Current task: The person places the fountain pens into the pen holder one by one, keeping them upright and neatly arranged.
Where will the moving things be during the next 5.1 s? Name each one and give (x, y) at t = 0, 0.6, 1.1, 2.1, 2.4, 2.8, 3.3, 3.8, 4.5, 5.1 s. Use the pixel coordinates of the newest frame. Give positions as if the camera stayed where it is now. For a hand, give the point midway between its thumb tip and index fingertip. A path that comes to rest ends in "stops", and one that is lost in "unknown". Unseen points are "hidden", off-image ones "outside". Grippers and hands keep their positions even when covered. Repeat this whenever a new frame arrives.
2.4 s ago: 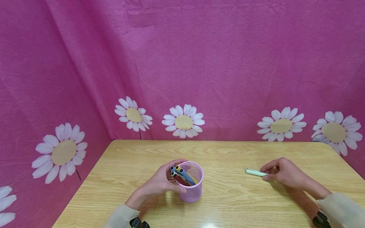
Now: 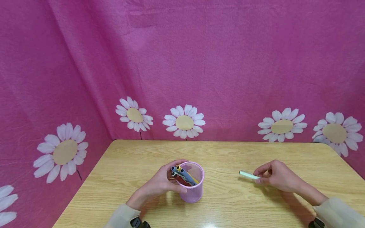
pale green fountain pen: (259, 179) (258, 180) (256, 178) (247, 179) (244, 179) (240, 178) (234, 178) (229, 178) (219, 174) (210, 170)
right hand: (253, 177) (250, 176) (249, 174) (240, 174) (239, 173) (235, 173) (230, 173) (225, 173) (217, 170) (209, 166)

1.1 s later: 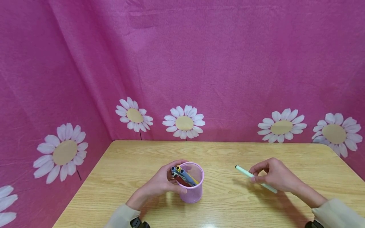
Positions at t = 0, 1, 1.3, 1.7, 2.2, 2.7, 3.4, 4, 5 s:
pale green fountain pen: (255, 179) (247, 179) (244, 179) (239, 179) (234, 178) (228, 178) (219, 174) (210, 170) (197, 158)
right hand: (248, 174) (240, 174) (239, 174) (234, 173) (229, 173) (225, 173) (217, 171) (209, 166) (197, 154)

